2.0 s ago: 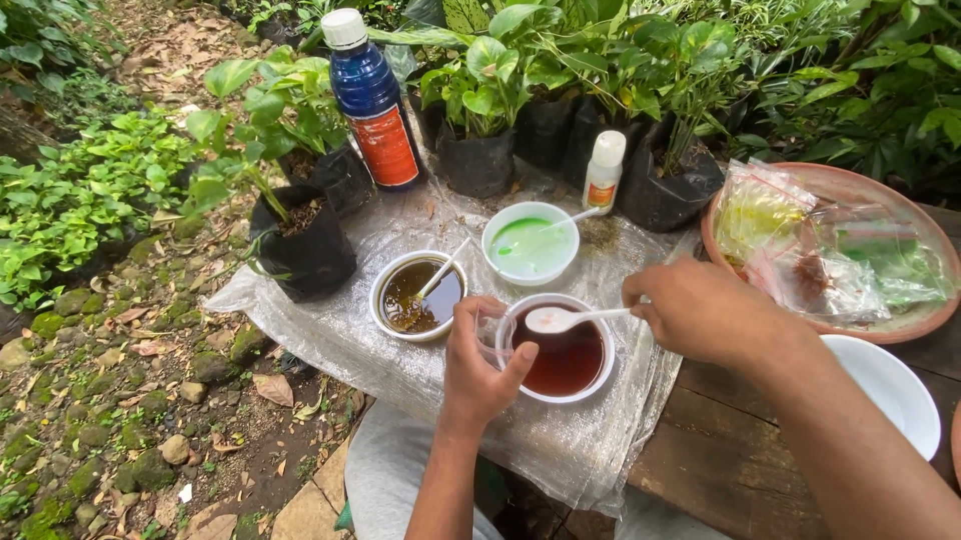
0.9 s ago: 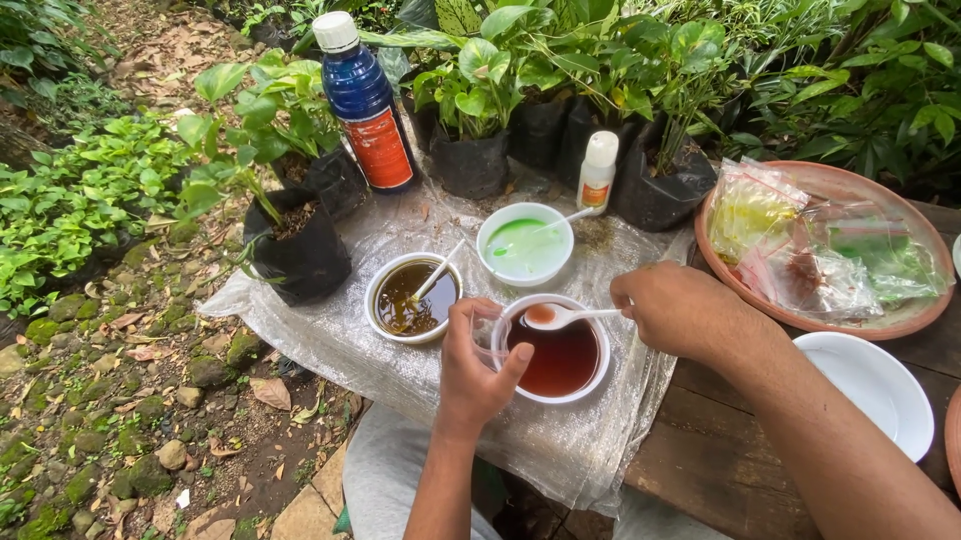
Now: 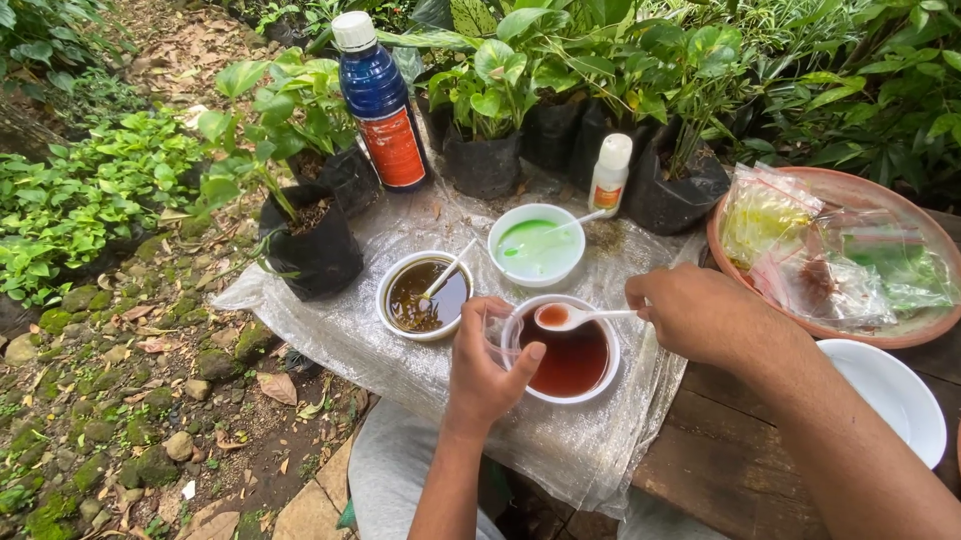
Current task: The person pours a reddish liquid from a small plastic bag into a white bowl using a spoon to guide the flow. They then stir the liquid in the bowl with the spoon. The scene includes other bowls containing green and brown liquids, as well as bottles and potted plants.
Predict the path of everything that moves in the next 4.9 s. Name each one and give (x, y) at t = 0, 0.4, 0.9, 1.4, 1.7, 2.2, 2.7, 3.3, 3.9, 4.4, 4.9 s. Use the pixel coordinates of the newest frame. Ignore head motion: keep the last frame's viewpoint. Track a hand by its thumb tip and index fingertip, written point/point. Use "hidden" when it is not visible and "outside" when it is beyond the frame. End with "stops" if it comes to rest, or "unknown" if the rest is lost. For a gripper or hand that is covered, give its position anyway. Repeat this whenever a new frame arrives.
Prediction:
white plastic spoon: (584, 315) (579, 300) (552, 317) (545, 327) (543, 332) (584, 314) (584, 316) (584, 317) (585, 318) (566, 293) (546, 319)
right hand: (642, 312)/(642, 318) (654, 301)/(649, 313) (626, 322)/(643, 333) (609, 343)/(631, 360) (608, 349)/(627, 367) (662, 314)/(654, 324) (665, 317)/(648, 328) (635, 317)/(641, 318) (636, 317)/(642, 320) (642, 302)/(635, 310) (611, 329)/(608, 329)

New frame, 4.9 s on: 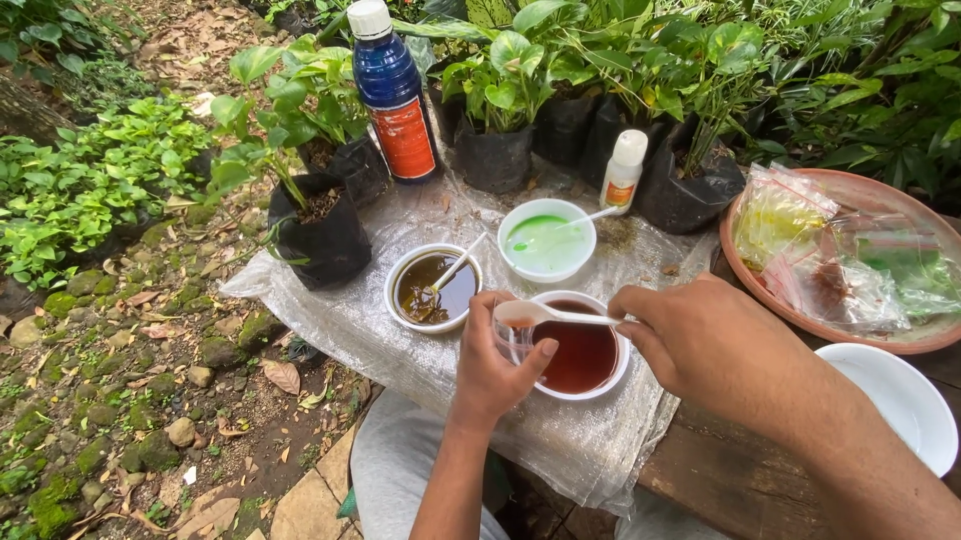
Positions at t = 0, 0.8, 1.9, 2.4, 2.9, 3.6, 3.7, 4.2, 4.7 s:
white plastic spoon: (559, 315) (594, 319) (593, 302) (560, 310) (557, 312) (586, 318) stops
right hand: (625, 327)/(621, 328) (682, 320)/(661, 329) (670, 307)/(660, 314) (631, 320)/(621, 319) (624, 323)/(635, 330) (639, 315)/(644, 321) (639, 316)/(644, 322) (636, 317)/(643, 323) (659, 315)/(649, 322)

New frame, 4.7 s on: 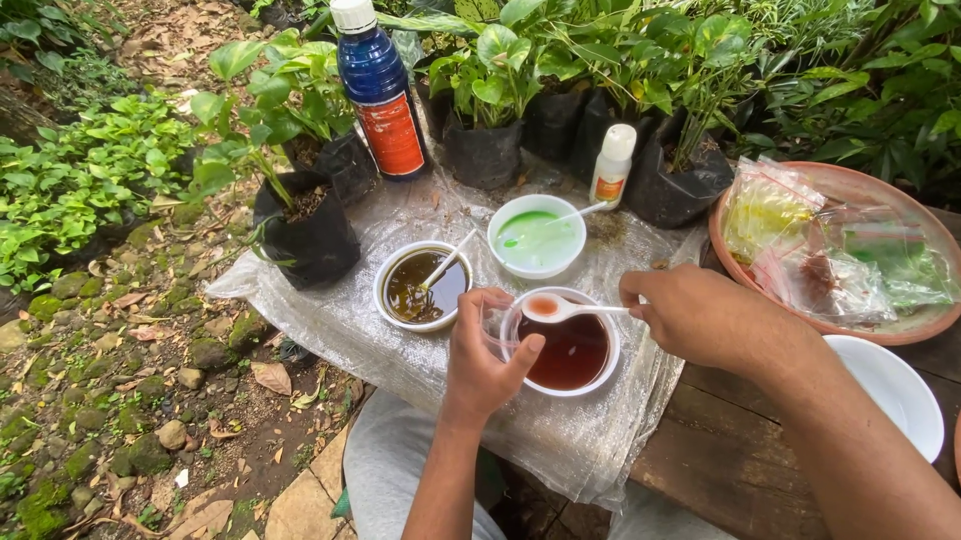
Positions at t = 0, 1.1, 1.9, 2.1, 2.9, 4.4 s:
white plastic spoon: (575, 309) (535, 324) (609, 304) (609, 313) (596, 316) (597, 318)
right hand: (650, 310)/(640, 317) (588, 343)/(593, 343) (658, 305)/(650, 303) (660, 306)/(654, 307) (642, 311)/(641, 309) (642, 313)/(639, 312)

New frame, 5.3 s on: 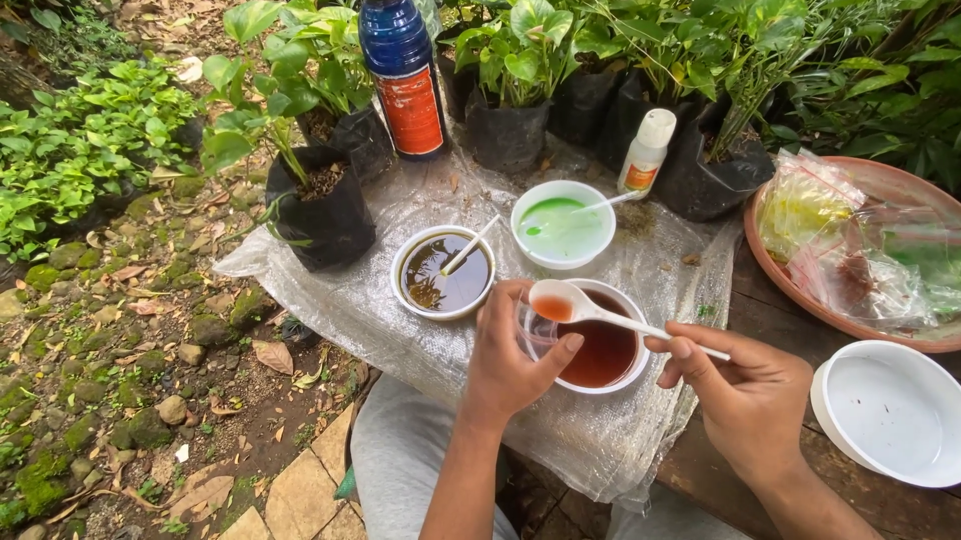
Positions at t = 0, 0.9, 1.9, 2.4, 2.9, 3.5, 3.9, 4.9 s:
white plastic spoon: (616, 320) (634, 308) (626, 311) (626, 311) (627, 310) (622, 316) (588, 330) (622, 312)
small clear plastic cup: (539, 320) (534, 320) (529, 322) (529, 322) (529, 324) (539, 322) (539, 324) (512, 317)
left hand: (580, 339)/(539, 297) (574, 338)/(538, 298) (569, 334)/(534, 306) (570, 334)/(536, 304) (572, 341)/(539, 310) (580, 338)/(543, 296) (581, 338)/(543, 297) (541, 319)/(520, 300)
right hand: (675, 342)/(669, 327) (701, 318)/(685, 310) (670, 305)/(664, 305) (673, 304)/(667, 306) (679, 305)/(671, 305) (682, 332)/(671, 318) (644, 373)/(646, 355) (669, 306)/(661, 306)

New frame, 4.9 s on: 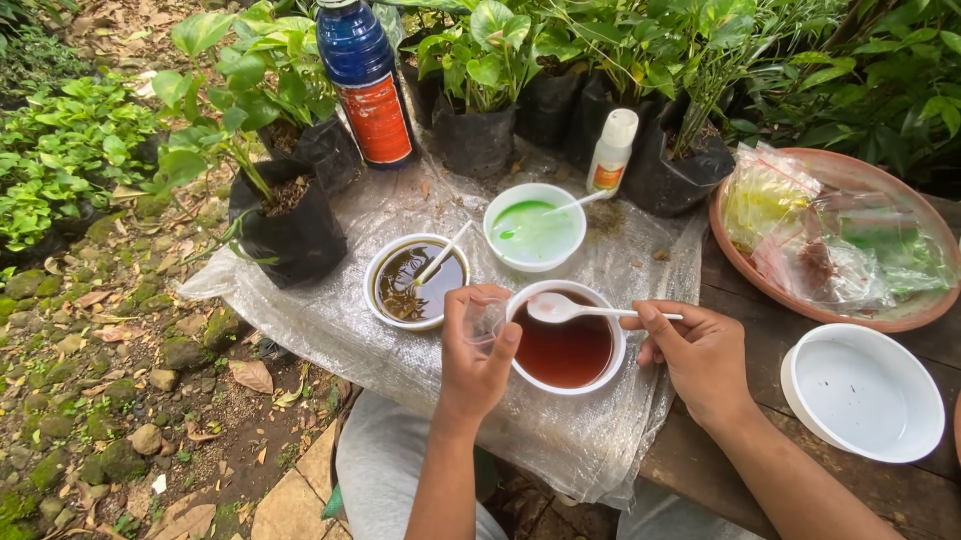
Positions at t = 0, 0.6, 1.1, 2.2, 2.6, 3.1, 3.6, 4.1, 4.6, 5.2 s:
white plastic spoon: (596, 310) (595, 312) (607, 302) (566, 319) (608, 305) (597, 309) (598, 311) (604, 304) (600, 307) (555, 328)
small clear plastic cup: (486, 322) (499, 315) (505, 323) stops
left hand: (515, 324)/(494, 305) (533, 323)/(508, 299) (543, 334)/(515, 307) (545, 338)/(512, 297) (543, 338)/(516, 301) (541, 335)/(513, 305) (547, 341)/(512, 304) stops
right hand: (641, 302)/(633, 302) (638, 302)/(630, 302) (663, 303)/(651, 297) (638, 363)/(637, 341) (665, 296)/(653, 298) (644, 302)/(635, 303) (647, 301)/(637, 302) (662, 304)/(649, 299) (664, 321)/(652, 307) (620, 370)/(622, 349)

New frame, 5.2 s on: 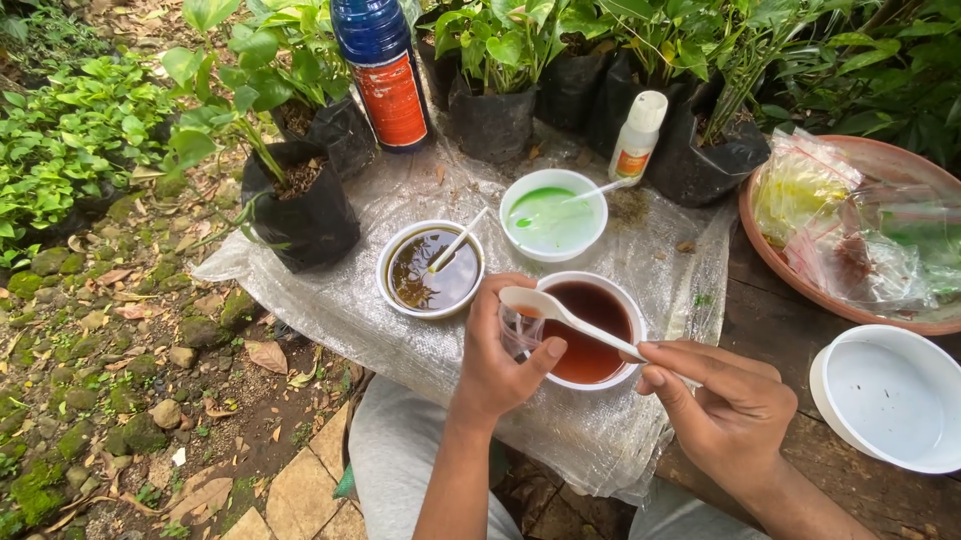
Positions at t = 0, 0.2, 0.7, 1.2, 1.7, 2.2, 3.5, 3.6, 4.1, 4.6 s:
white plastic spoon: (575, 322) (572, 326) (628, 301) (618, 305) (617, 305) (619, 303) (589, 324) (585, 326) (632, 296) (617, 306)
right hand: (643, 369)/(645, 347) (640, 373)/(646, 354) (693, 295)/(677, 297) (672, 299)/(660, 300) (669, 299)/(660, 300) (675, 298)/(665, 299) (649, 365)/(647, 339) (645, 372)/(647, 348) (702, 296)/(680, 294) (673, 298)/(659, 300)

